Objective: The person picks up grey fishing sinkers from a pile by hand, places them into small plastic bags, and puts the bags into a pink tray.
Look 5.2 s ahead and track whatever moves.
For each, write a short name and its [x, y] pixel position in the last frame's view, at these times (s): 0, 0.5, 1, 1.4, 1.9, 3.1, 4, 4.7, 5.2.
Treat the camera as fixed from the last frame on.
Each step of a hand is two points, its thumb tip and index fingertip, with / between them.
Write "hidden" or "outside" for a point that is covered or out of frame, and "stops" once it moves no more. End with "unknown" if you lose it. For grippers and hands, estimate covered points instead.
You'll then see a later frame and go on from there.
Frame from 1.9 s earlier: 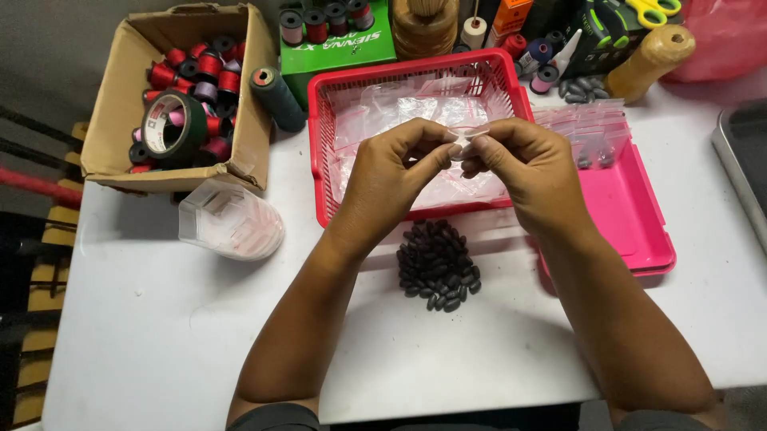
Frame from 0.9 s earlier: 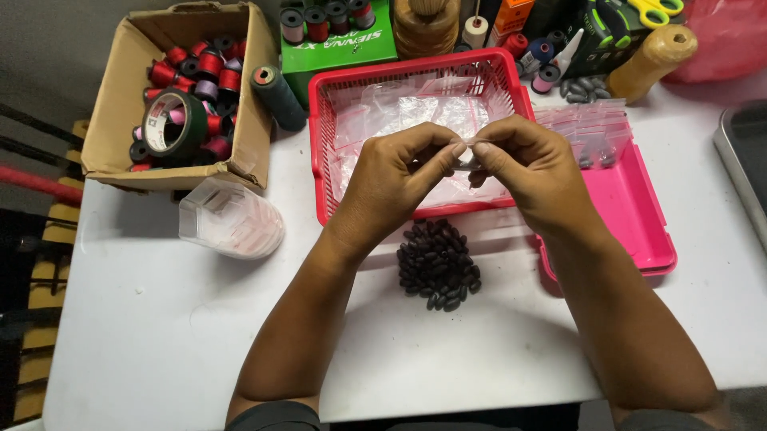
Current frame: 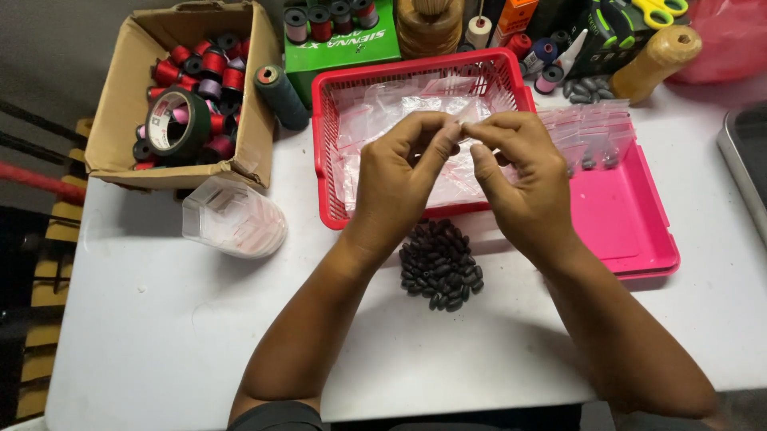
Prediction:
small clear zip bag with a grey sinker: [466, 134] [474, 141] [477, 140] [478, 138] [468, 145] [465, 162] [471, 158] [483, 177] [518, 149]
left hand: [455, 129]/[459, 127] [461, 141]/[458, 122] [465, 145]/[468, 137] [457, 153]/[458, 141] [462, 143]/[464, 137] [467, 154]/[470, 159] [465, 147]/[469, 152] [475, 163]/[471, 183] [418, 129]/[413, 122]
right hand: [474, 145]/[468, 126] [473, 139]/[468, 133] [483, 138]/[477, 132] [487, 135]/[480, 129] [476, 144]/[470, 135] [468, 156]/[466, 149] [478, 154]/[477, 156] [473, 189]/[481, 194] [529, 126]/[493, 108]

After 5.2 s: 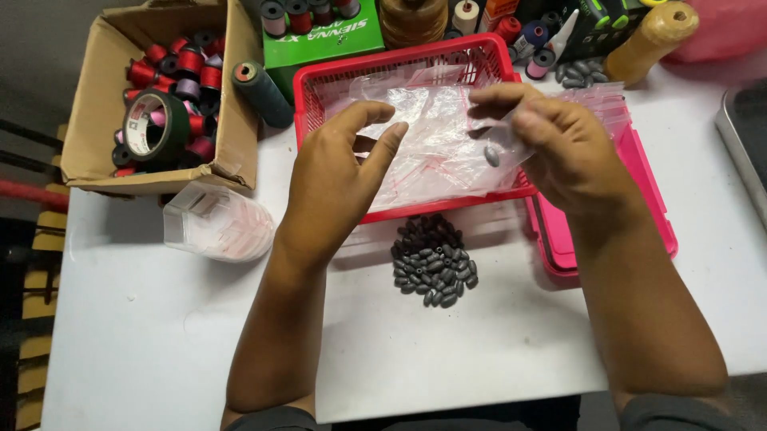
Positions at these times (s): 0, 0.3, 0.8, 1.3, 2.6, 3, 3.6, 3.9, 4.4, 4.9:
small clear zip bag with a grey sinker: [506, 144] [568, 131] [598, 105] [609, 128] [602, 132] stops
left hand: [401, 126]/[397, 118] [413, 137]/[408, 128] [434, 151]/[431, 142] [435, 155]/[430, 149] [435, 157]/[430, 152] [436, 156]/[430, 152] [435, 158]/[429, 156] [437, 156]/[431, 153] [291, 145]/[300, 148] [223, 232]/[223, 216]
right hand: [516, 120]/[479, 100] [553, 121]/[541, 161] [595, 83]/[605, 110] [623, 139]/[609, 139] [602, 147]/[590, 146] [614, 124]/[614, 118] [573, 173]/[584, 186] [574, 169]/[585, 183] [585, 134]/[592, 143] [629, 123]/[633, 128]

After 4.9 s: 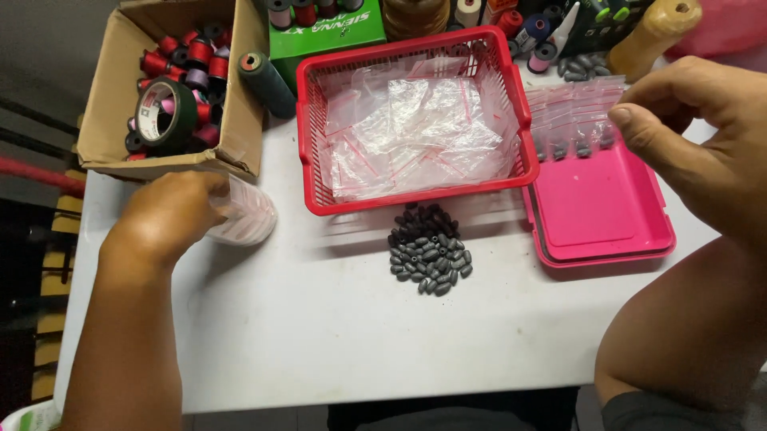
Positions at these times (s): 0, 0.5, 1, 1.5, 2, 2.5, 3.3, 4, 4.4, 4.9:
small clear zip bag: hidden hidden hidden [212, 184] [213, 160] [438, 139] [453, 128] [447, 148] [462, 139] [453, 145]
left hand: [225, 216]/[226, 201] [216, 209]/[215, 213] [200, 210]/[226, 204] [181, 201]/[202, 196] [206, 160]/[211, 161] [428, 147]/[422, 154] [462, 183]/[454, 130] [448, 161]/[455, 149] [438, 136]/[447, 139] [449, 171]/[452, 135]
right hand: [617, 105]/[621, 110] [646, 100]/[655, 98] [640, 107]/[648, 98] [647, 120]/[657, 103] [620, 121]/[632, 105] [438, 158]/[434, 133] [452, 114]/[490, 159] [457, 168]/[448, 145] [454, 172]/[440, 149] [448, 169]/[424, 155]

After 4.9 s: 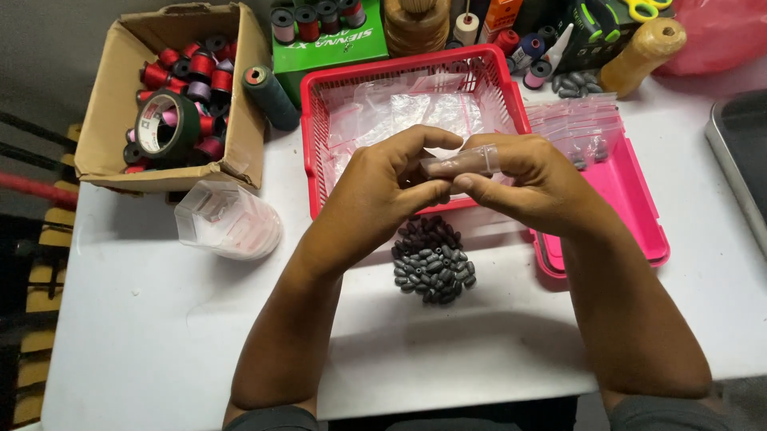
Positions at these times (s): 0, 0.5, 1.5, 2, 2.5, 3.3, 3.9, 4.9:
small clear zip bag: [463, 162] [486, 137] [478, 126] [476, 127] [477, 126] [470, 150] [424, 149] [413, 170]
left hand: [459, 187]/[462, 152] [427, 183]/[413, 109] [426, 174]/[416, 114] [428, 172]/[418, 111] [429, 171]/[419, 111] [475, 170]/[474, 128] [455, 160]/[441, 129] [437, 180]/[433, 150]
right hand: [457, 185]/[434, 171] [467, 156]/[458, 148] [465, 148]/[453, 131] [469, 147]/[446, 131] [458, 157]/[444, 125] [454, 162]/[434, 188] [513, 133]/[480, 138] [477, 263]/[472, 251]

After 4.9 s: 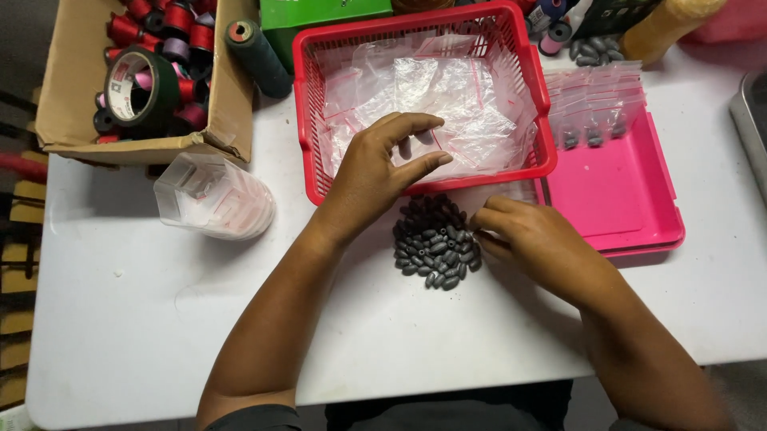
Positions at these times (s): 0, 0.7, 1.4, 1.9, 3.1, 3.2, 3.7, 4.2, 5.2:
small clear zip bag: [419, 144] [422, 146] [437, 161] [482, 190] [468, 156] [475, 148] [496, 120] [467, 113] [470, 109]
grey oval fishing sinker: hidden [478, 244] [502, 183] [496, 185] [469, 173] [470, 167] [493, 132] [463, 127] [467, 124]
left hand: [447, 156]/[443, 121] [446, 160]/[443, 120] [457, 170]/[457, 138] [493, 201]/[496, 167] [486, 184]/[481, 148] [487, 189]/[487, 154] [513, 142]/[514, 137] [468, 123]/[465, 127] [465, 117]/[460, 120]
right hand: [483, 245]/[478, 232] [483, 256]/[484, 247] [500, 193]/[509, 180] [498, 191]/[504, 181] [496, 155]/[478, 146] [507, 148]/[493, 142] [501, 132]/[513, 115] [478, 114]/[469, 109] [486, 105]/[484, 98]

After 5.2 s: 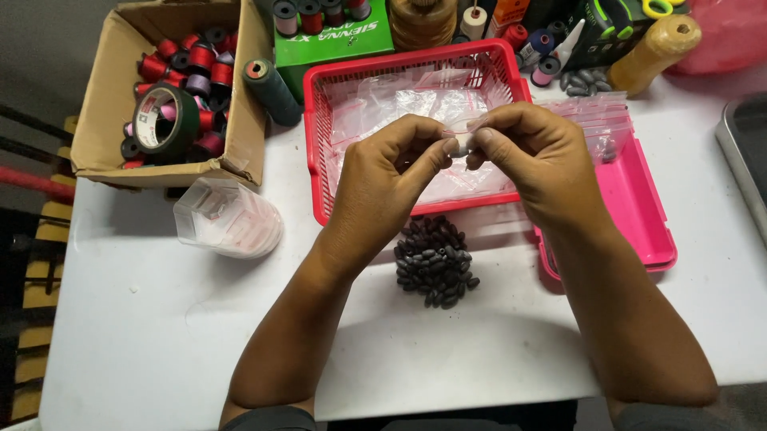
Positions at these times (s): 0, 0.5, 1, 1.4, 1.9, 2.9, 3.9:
grey oval fishing sinker: [460, 152] [454, 152] [456, 153] [452, 156] [456, 155] [457, 158] [455, 171]
right hand: [477, 135]/[475, 129] [475, 139]/[473, 134] [476, 137]/[470, 134] [469, 143]/[464, 142] [474, 141]/[469, 138] [469, 149]/[473, 143] [495, 132]/[483, 128]

